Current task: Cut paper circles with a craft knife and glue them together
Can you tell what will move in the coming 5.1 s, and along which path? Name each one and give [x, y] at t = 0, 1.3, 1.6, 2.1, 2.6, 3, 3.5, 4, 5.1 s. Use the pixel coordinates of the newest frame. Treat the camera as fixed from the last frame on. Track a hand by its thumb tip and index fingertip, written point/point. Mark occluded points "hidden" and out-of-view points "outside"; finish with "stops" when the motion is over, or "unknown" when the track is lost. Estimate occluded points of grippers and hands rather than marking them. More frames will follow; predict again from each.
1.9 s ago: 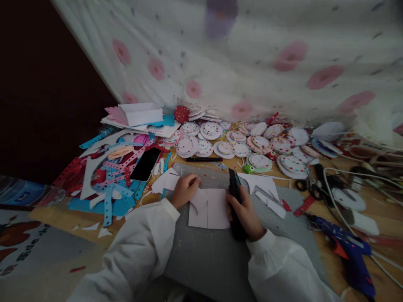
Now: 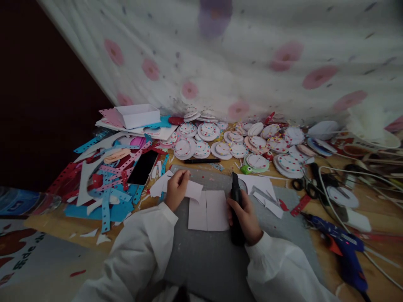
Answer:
black craft knife: [236, 208] [231, 217] [226, 219] [225, 214] [227, 207] [238, 206] [222, 223] [222, 221] [225, 217]
pale pink square board with centre seam: [208, 211] [206, 204] [205, 206] [203, 206] [203, 204] [197, 200] stops
small pale pink offcut with curved edge: [193, 190] [188, 177] stops
left hand: [188, 172]/[190, 175] [211, 238]/[211, 180] [208, 241]/[210, 182] [205, 241]/[210, 185] [202, 238]/[210, 185] [205, 233]/[203, 177] [209, 230]/[204, 176] [207, 227]/[202, 175] [210, 226]/[205, 177]
right hand: [226, 197]/[230, 195] [230, 225]/[221, 208] [225, 229]/[217, 210] [222, 224]/[219, 207] [226, 209]/[225, 198] [232, 212]/[228, 199] [220, 233]/[215, 213] [221, 231]/[216, 211] [221, 223]/[218, 205]

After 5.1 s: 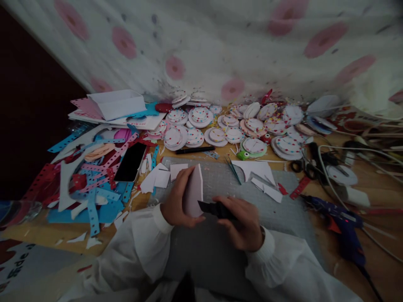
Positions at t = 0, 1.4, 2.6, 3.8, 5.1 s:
black craft knife: [222, 211] [255, 181] [220, 211] [218, 205] [214, 203]
left hand: [206, 222]/[198, 169] [206, 201]/[205, 178] [193, 186]/[184, 190] [195, 186]/[187, 188] [194, 184]/[186, 187]
right hand: [218, 218]/[214, 199] [246, 183]/[246, 173] [212, 207]/[212, 211] [212, 208]/[213, 207] [212, 207]/[211, 207]

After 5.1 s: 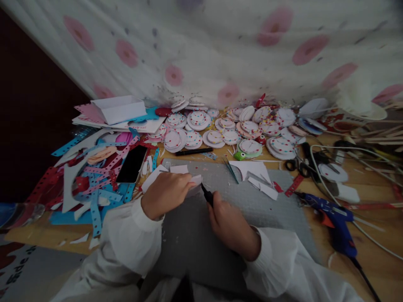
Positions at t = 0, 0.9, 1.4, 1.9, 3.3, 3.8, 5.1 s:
black craft knife: [213, 201] [211, 204] [227, 206] [224, 208] [222, 213] [225, 202] [223, 199]
pale pink square board with centre seam: [194, 185] [193, 185] [189, 209] [206, 211] [195, 197] [196, 198] [195, 200]
thin white trimmed sliver: [196, 178] [211, 180] stops
left hand: [193, 183]/[186, 186] [191, 182]/[184, 187] [194, 183]/[180, 193] [218, 239]/[201, 175] [200, 228]/[200, 172] stops
right hand: [210, 206]/[210, 206] [210, 207]/[209, 209] [212, 202]/[214, 194] [212, 206]/[213, 199] [214, 219]/[227, 215] [216, 207]/[228, 205] [214, 202]/[228, 203]

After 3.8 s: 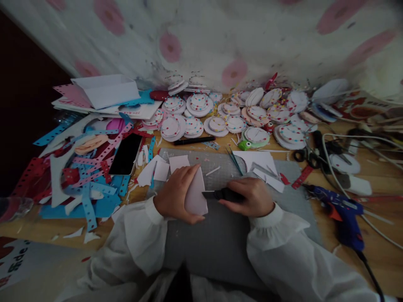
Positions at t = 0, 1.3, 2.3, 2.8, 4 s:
black craft knife: [229, 195] [225, 193] [223, 200] [250, 171] [222, 191]
pale pink square board with centre seam: [196, 193] [196, 195] [193, 196] [207, 203] [199, 205]
left hand: [202, 221]/[202, 165] [201, 224]/[204, 166] [200, 240]/[201, 167] [213, 238]/[218, 171] [227, 197]/[226, 194]
right hand: [218, 201]/[231, 199] [216, 197]/[231, 197] [213, 203]/[224, 201] [238, 169]/[246, 180] [223, 190]/[206, 185]

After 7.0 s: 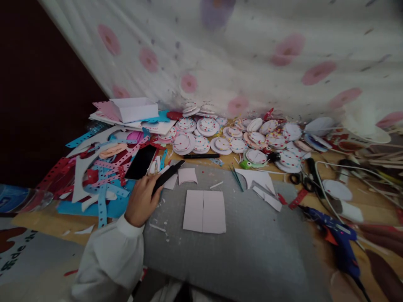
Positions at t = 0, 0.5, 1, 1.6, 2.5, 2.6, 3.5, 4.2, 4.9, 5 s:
pale pink square board with centre seam: [205, 211] [205, 211] [209, 212] [214, 227] [210, 209] [213, 211] [219, 210] stops
black marker with red end: [201, 156] [201, 156] [201, 156] [201, 156] [201, 156] [201, 156] [203, 154] [216, 222] [246, 239] [252, 248]
black marker cap: hidden hidden hidden hidden hidden hidden hidden [186, 244] [209, 244] [213, 254]
left hand: [162, 186]/[162, 174] [183, 206]/[181, 183] [207, 237]/[211, 193] [215, 260]/[214, 204] [188, 203]/[188, 192] [191, 209]/[192, 198] [201, 155]/[206, 156] [216, 208]/[225, 231] [223, 230]/[216, 255] [230, 243]/[213, 265]

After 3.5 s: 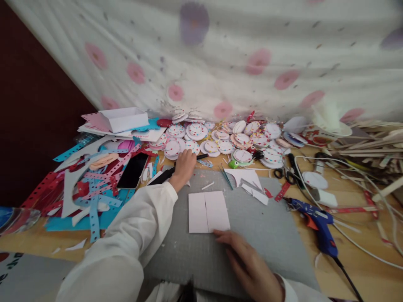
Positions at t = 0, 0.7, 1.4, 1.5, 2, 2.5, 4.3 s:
black marker with red end: [194, 158] [206, 221] [233, 232] [238, 239] [266, 269] [319, 230] [244, 193]
black marker cap: hidden [178, 243] [200, 240] [203, 249] [222, 278] [148, 234] [193, 192]
left hand: [192, 159]/[197, 160] [205, 206]/[214, 227] [211, 225]/[208, 250] [218, 236]/[205, 261] [229, 272]/[201, 297] [158, 219]/[148, 247] [199, 227]/[197, 195]
right hand: [229, 253]/[216, 244] [218, 213]/[215, 211] [218, 225]/[216, 227] [212, 235]/[213, 238] [233, 269]/[231, 279] [318, 216]/[326, 235] [224, 183]/[229, 186]

